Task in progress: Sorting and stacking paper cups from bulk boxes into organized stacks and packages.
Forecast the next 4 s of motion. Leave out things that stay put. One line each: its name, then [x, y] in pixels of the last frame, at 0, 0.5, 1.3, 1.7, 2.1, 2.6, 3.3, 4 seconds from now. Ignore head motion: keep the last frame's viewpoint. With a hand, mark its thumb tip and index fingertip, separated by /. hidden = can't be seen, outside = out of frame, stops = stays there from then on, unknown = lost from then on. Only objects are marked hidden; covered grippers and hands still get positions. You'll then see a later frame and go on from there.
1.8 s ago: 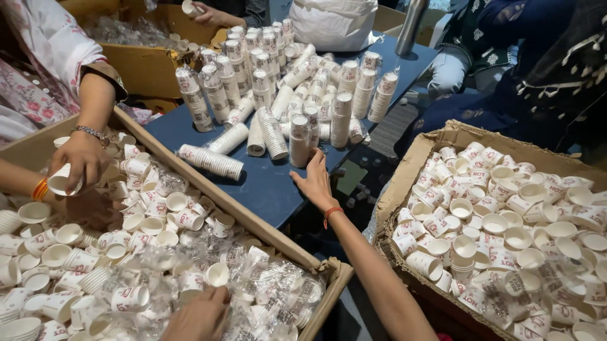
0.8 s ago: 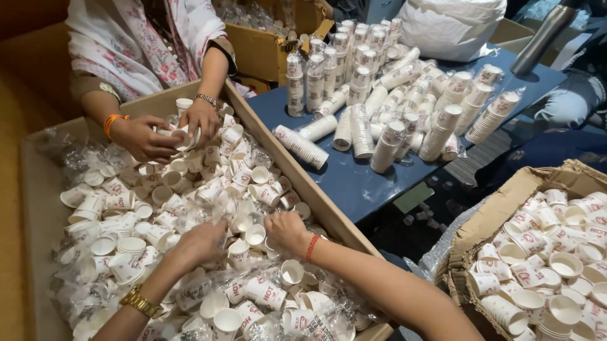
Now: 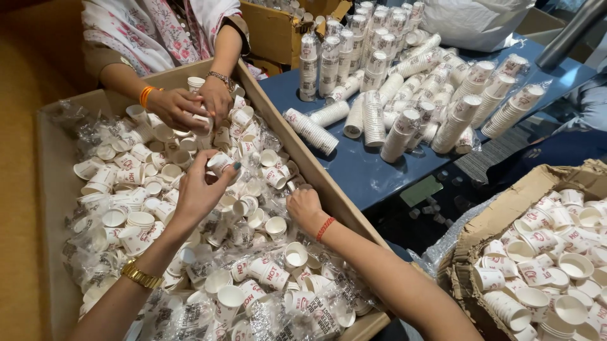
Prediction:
stack of white paper cups: [220, 164] [227, 177] [240, 179] [242, 175] [223, 174] [246, 180] [237, 197] [247, 207]
left hand: [236, 172]/[224, 158] [237, 183]/[221, 166] [244, 184]/[245, 171] [225, 164]/[232, 174] [216, 163]/[222, 168] [229, 184]/[239, 192] [238, 212]/[237, 198] [234, 220]/[237, 196]
right hand: [295, 209]/[296, 201] [288, 182]/[282, 173] [264, 175]/[265, 159] [253, 191]/[264, 170] [263, 175]/[269, 159] [243, 201]/[234, 176] [281, 205]/[282, 199] [285, 205]/[282, 200]

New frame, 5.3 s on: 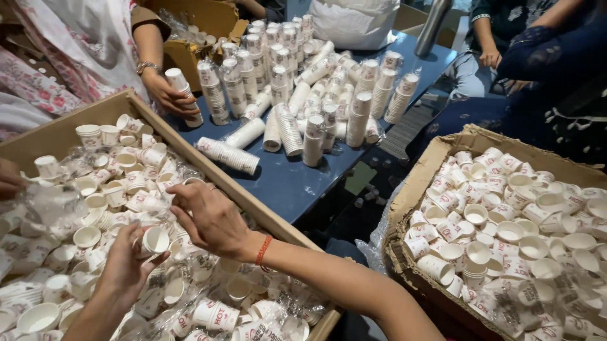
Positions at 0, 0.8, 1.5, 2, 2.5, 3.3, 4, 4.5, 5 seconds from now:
stack of white paper cups: [152, 242] [147, 242] [143, 242] [149, 241] [157, 238] [108, 292] [148, 234] [155, 235] [176, 239]
left hand: [142, 226]/[152, 227] [155, 261]/[139, 239] [152, 256]/[134, 252] [163, 247]/[120, 214] [180, 256]/[134, 208] [120, 298]/[96, 321] [146, 243]/[135, 237] [170, 246]/[154, 220] [184, 255]/[173, 230]
right hand: [171, 214]/[175, 194] [202, 254]/[197, 250] [209, 236]/[206, 233] [165, 240]/[154, 219] [162, 255]/[151, 224] [203, 235]/[199, 225] [173, 227]/[172, 208] [184, 264]/[159, 206] [193, 263]/[166, 214]

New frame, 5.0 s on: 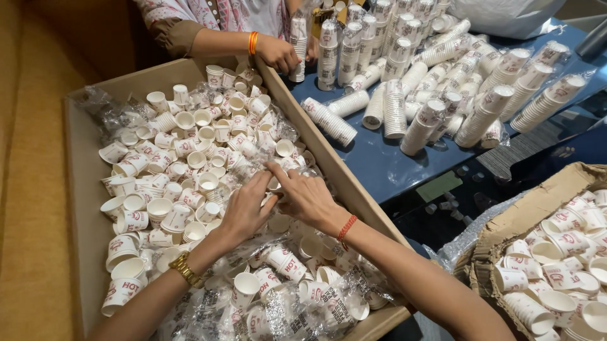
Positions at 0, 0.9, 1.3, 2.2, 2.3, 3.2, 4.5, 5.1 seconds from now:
stack of white paper cups: [274, 182] [283, 165] [282, 174] [293, 172] [294, 171] [253, 196] [269, 195] [272, 196]
left hand: [277, 198]/[274, 173] [259, 187]/[240, 175] [265, 198]/[261, 147] [193, 207]/[193, 203] [190, 196]/[190, 193] [231, 172]/[247, 179] [247, 173]/[253, 183] [244, 178]/[248, 184]
right hand: [282, 208]/[274, 157] [268, 172]/[281, 144] [268, 176]/[276, 153] [297, 195]/[291, 180] [297, 196]/[291, 178] [242, 214]/[253, 182] [267, 210]/[266, 177] [266, 209]/[272, 177]

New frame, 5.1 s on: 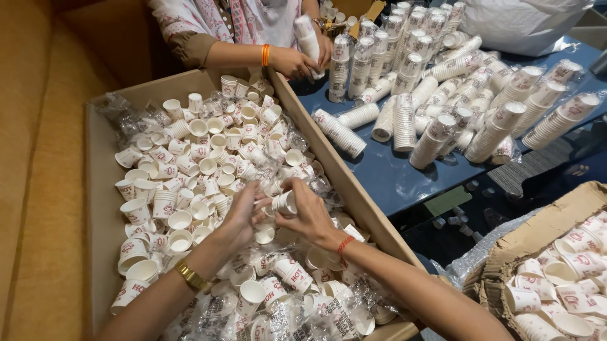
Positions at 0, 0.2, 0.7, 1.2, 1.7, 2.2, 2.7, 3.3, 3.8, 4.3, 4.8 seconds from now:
stack of white paper cups: [283, 203] [287, 180] [270, 178] [367, 126] [377, 157] [372, 160] stops
short stack of white paper cups: hidden hidden hidden hidden hidden hidden hidden [245, 188] [239, 197] [262, 186] [271, 199]
left hand: [256, 184]/[259, 189] [255, 174]/[256, 170] [256, 167]/[249, 148] [261, 179]/[255, 163] [229, 203]/[229, 183] [249, 166]/[236, 152] [203, 221]/[201, 220] [239, 196]/[235, 191] [243, 181]/[244, 188] [254, 186]/[250, 187] [271, 198]/[268, 192]
right hand: [276, 215]/[284, 184] [277, 188]/[295, 160] [272, 194]/[280, 167] [341, 146]/[365, 121] [369, 173]/[399, 145] [308, 171]/[283, 145] [300, 223]/[298, 193] [299, 233]/[299, 200] [277, 190]/[291, 172] [268, 196]/[269, 176] [282, 217]/[281, 188]

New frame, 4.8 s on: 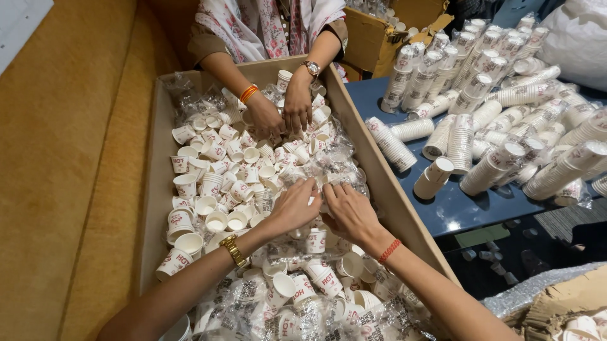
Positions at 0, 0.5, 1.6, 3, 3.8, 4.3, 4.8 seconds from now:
short stack of white paper cups: [316, 198] [316, 196] [323, 196] [340, 170] [444, 151] [442, 163] [442, 163]
left hand: [316, 197]/[313, 191] [321, 194]/[319, 179] [305, 191]/[302, 204] [321, 199]/[313, 169] [313, 238]/[327, 229] [305, 218]/[316, 212] [292, 189]/[293, 189]
right hand: [325, 217]/[328, 189] [320, 218]/[334, 178] [319, 202]/[332, 187] [331, 181]/[345, 160] [429, 154]/[462, 142] [449, 145]/[456, 125] [391, 173]/[374, 147]

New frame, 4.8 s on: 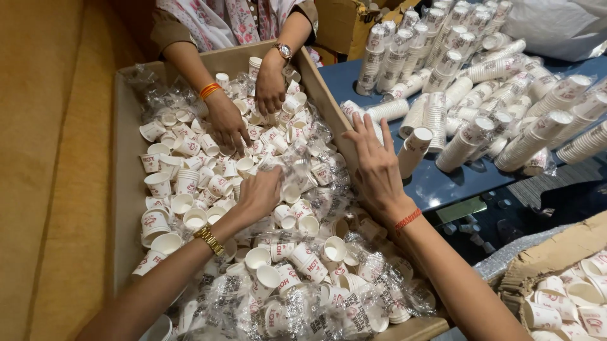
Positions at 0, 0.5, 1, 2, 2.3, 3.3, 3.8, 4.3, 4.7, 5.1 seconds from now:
clear printed plastic sleeve: [292, 169] [304, 158] [309, 178] [287, 261] [340, 192] [417, 104] [419, 121] [414, 132] [416, 135] [416, 137]
left hand: [274, 180]/[275, 180] [295, 156]/[299, 152] [283, 143]/[311, 172] [289, 257]/[291, 245] [310, 183]/[314, 182] [415, 127]/[417, 126] [407, 136]/[406, 141] [398, 144]/[399, 139] [401, 150]/[397, 143] [402, 148]/[401, 143]
right hand: [369, 156]/[350, 131] [311, 203]/[323, 164] [333, 161]/[330, 156] [340, 205]/[319, 195] [332, 200]/[316, 170] [441, 134]/[440, 129] [432, 144]/[428, 140] [428, 154]/[427, 149] stops

